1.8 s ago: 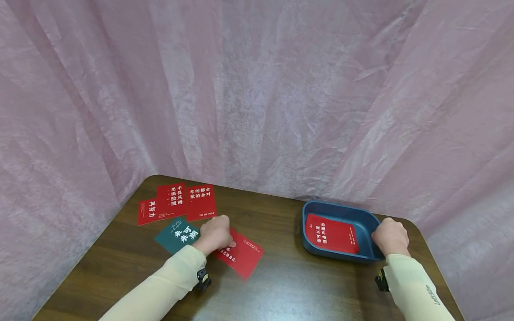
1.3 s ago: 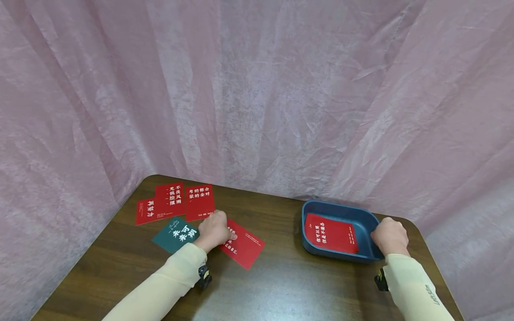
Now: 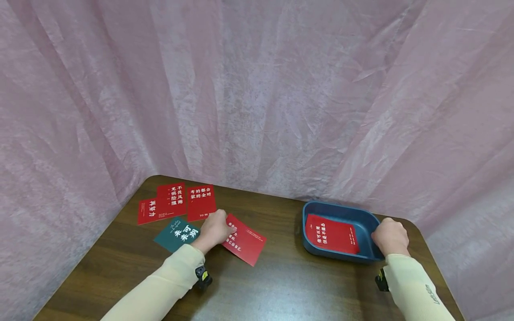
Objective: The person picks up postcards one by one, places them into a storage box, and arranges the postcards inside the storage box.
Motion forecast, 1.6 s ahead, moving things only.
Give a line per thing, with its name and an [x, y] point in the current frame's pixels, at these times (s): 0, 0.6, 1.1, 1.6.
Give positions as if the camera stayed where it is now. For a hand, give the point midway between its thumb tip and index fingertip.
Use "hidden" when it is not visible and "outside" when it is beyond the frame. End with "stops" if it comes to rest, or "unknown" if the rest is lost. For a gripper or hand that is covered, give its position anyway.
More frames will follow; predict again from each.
red postcard with four lines of white text: [242, 240] [250, 228] [265, 204] [285, 194]
left hand: [230, 225] [238, 213] [249, 195] [266, 186]

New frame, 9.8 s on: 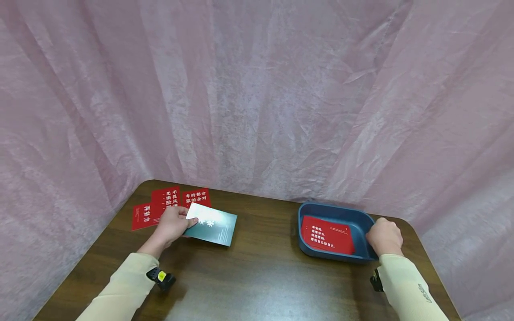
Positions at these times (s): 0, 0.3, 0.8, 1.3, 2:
green postcard with white text: [210, 225] [220, 215] [232, 204] [246, 197] [273, 190]
left hand: [195, 217] [201, 206] [215, 197] [230, 191] [254, 187]

